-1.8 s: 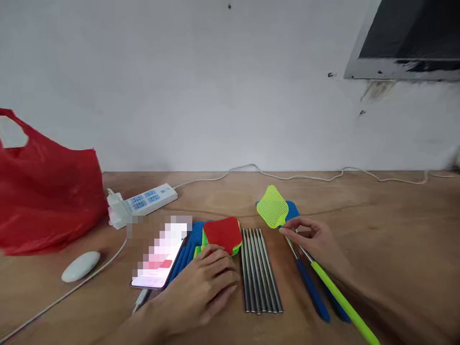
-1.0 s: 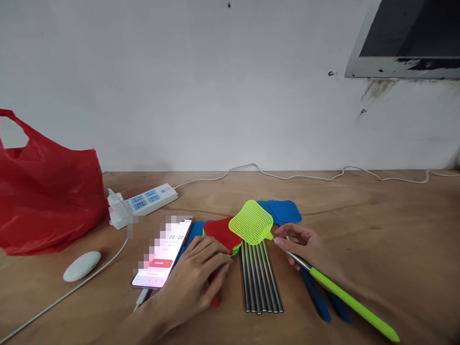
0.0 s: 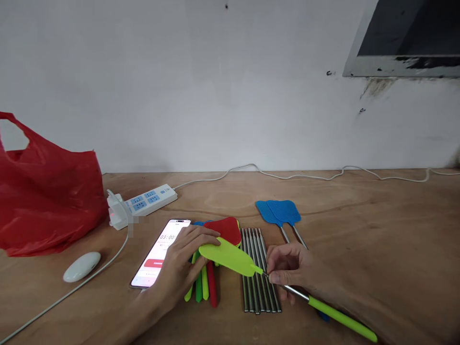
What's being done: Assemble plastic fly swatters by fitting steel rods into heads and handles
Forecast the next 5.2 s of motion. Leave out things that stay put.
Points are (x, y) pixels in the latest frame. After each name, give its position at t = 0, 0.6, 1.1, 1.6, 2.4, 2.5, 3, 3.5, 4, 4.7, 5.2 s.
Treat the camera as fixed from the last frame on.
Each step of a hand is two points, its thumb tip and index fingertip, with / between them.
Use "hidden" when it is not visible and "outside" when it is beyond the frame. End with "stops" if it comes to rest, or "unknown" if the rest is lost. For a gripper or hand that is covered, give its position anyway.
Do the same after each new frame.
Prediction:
lime green swatter head: (229, 257) (234, 267) (233, 262) (211, 234) (240, 298) (243, 290) (254, 271) (275, 272) (274, 272) (272, 261) (263, 269)
lime green handle: (342, 319) (343, 322) (342, 320) (348, 325) (330, 326) (329, 322) (323, 316) (338, 316) (362, 319) (337, 309) (326, 317)
steel rod: (289, 288) (292, 297) (291, 294) (294, 290) (285, 267) (286, 261) (289, 252) (295, 246) (294, 249) (294, 243) (289, 253)
left hand: (210, 247)/(219, 246) (225, 259)/(220, 268) (224, 254)/(223, 262) (205, 224)/(206, 226) (238, 268)/(233, 253) (233, 260)/(228, 243) (236, 266)/(231, 244) (232, 279)/(236, 286) (234, 284)/(236, 292) (234, 284)/(242, 275) (238, 283)/(246, 273)
right hand: (266, 282)/(268, 277) (262, 286)/(265, 309) (261, 281)/(277, 307) (260, 274)/(283, 297) (263, 300)/(274, 275) (263, 286)/(279, 268) (265, 258)/(282, 257) (270, 252)/(283, 252) (275, 269)/(283, 252) (271, 255)/(269, 244) (267, 263)/(264, 256)

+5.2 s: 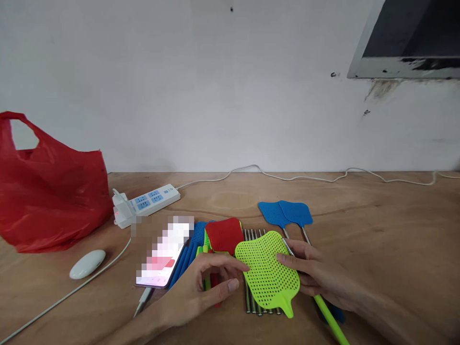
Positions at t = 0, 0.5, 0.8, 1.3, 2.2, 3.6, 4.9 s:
lime green swatter head: (267, 270) (222, 229) (219, 232) stops
lime green handle: (331, 320) (321, 316) (322, 318) (319, 317) (253, 287) (229, 263) (233, 262)
steel rod: (293, 255) (300, 255) (298, 257) (297, 257) (286, 248) (271, 252) (275, 248)
left hand: (241, 284)/(250, 274) (213, 226)/(212, 224) (212, 228)/(208, 235) (216, 240)/(216, 242) (225, 255)/(228, 262) (229, 267)/(222, 272) (235, 270)/(226, 274)
right hand: (271, 265)/(268, 257) (278, 241)/(272, 247) (276, 246)/(270, 254) (281, 236)/(271, 253) (285, 230)/(279, 245) (272, 252)/(267, 245) (277, 241)/(262, 245)

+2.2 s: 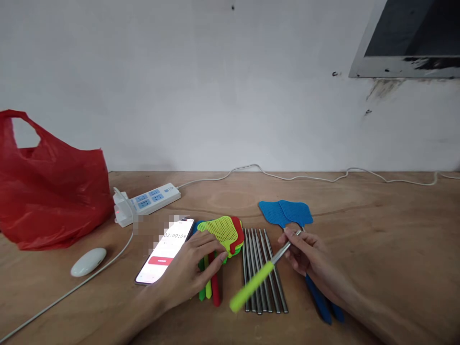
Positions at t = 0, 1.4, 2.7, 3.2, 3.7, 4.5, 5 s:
lime green handle: (252, 286) (229, 261) (233, 260) (232, 274) (237, 295) (218, 281) (220, 255)
steel rod: (285, 247) (271, 251) (275, 248) (266, 271) (267, 293) (285, 251) (278, 237)
left hand: (225, 254)/(228, 261) (228, 266)/(222, 270) (234, 269)/(225, 273) (230, 283)/(218, 288) (233, 300)/(220, 308) (220, 279)/(224, 302) (226, 251)/(226, 249)
right hand: (285, 229)/(278, 245) (272, 251)/(266, 244) (277, 241)/(261, 244) (265, 275)/(254, 273) (265, 296)/(272, 310) (301, 261)/(294, 262) (287, 242)/(282, 248)

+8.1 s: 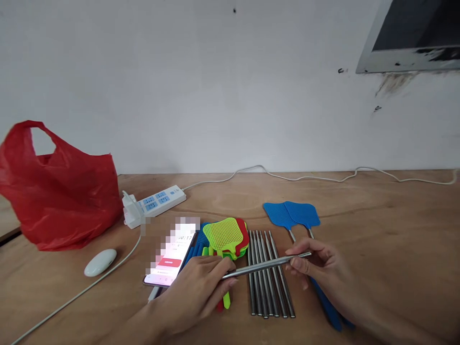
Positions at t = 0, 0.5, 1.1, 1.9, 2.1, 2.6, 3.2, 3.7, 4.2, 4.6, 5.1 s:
steel rod: (266, 265) (261, 277) (258, 298) (254, 288) (252, 286) (258, 286) (261, 292) (261, 296) (265, 289) (275, 266) (299, 272)
left hand: (235, 278)/(229, 287) (227, 293)/(219, 310) (222, 309)/(213, 320) (202, 295)/(191, 312) (199, 295)/(191, 310) (204, 289)/(197, 305) (204, 297)/(206, 304) (212, 297)/(210, 312) (231, 302)/(224, 320) (252, 293)/(242, 317) (247, 290)/(252, 295)
right hand: (287, 260)/(288, 260) (289, 259)/(290, 264) (292, 294)/(283, 300) (315, 284)/(293, 273) (311, 286)/(289, 278) (326, 289)/(313, 294) (328, 291)/(312, 295) (331, 295)/(310, 295) (312, 281)/(296, 284) (296, 229)/(291, 238) (285, 223)/(284, 221)

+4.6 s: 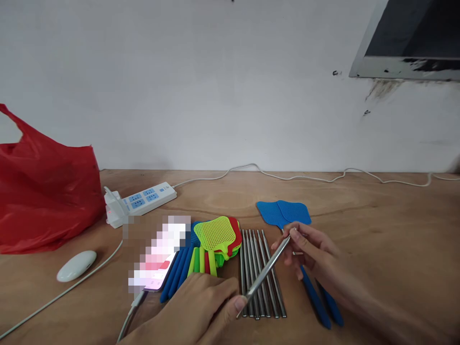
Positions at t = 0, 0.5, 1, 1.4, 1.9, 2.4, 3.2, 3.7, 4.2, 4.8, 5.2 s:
steel rod: (268, 267) (290, 272) (287, 272) (278, 276) stops
blue swatter head: (271, 214) (271, 214) (271, 214) (271, 214) (271, 214) (269, 214) (263, 207) (264, 203) (261, 197) (261, 201) (263, 201)
steel rod with blue handle: (307, 282) (307, 282) (307, 282) (307, 282) (307, 282) (313, 289) (311, 277) (310, 274) (310, 274) (312, 278) (310, 281)
left hand: (244, 296)/(232, 320) (239, 291)/(243, 296) (241, 301)/(256, 290) (240, 302)/(256, 293) (239, 299)/(249, 298) (239, 300)/(249, 302) stops
right hand: (290, 228)/(284, 238) (278, 222)/(277, 220) (275, 239)/(269, 236) (283, 236)/(274, 233) (289, 241)/(282, 233) (289, 241)/(279, 232) (281, 234)/(282, 233) (283, 227)/(287, 228) (284, 228)/(281, 222) (284, 230)/(284, 226) (284, 231)/(289, 231)

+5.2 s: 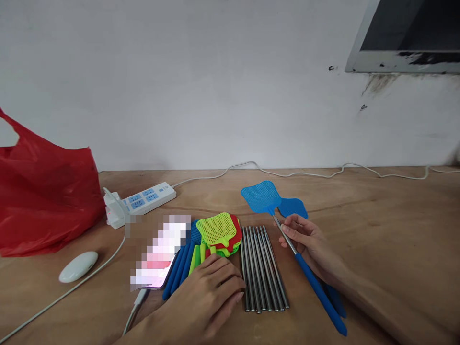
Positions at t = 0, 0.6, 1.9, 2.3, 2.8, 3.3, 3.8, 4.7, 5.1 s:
blue swatter head: (261, 196) (263, 198) (226, 225) (247, 257) (241, 249) (212, 225) (209, 226) (215, 227) (216, 227)
steel rod with blue handle: (307, 270) (310, 276) (319, 291) (314, 287) (311, 284) (308, 284) (308, 284) (308, 285) (321, 284)
left hand: (238, 294)/(248, 298) (229, 275)/(242, 277) (208, 230)/(212, 219) (229, 258)/(235, 239) (230, 257)/(234, 249) (209, 225)/(205, 217) (211, 226)/(204, 217) (222, 247)/(227, 232) (222, 250)/(228, 240)
right hand: (283, 226)/(288, 227) (279, 228)/(274, 231) (273, 239)/(284, 258) (276, 240)/(267, 245) (281, 229)/(267, 235) (281, 223)/(270, 235) (282, 223)/(272, 236) (280, 222)/(277, 244) (285, 220)/(281, 245)

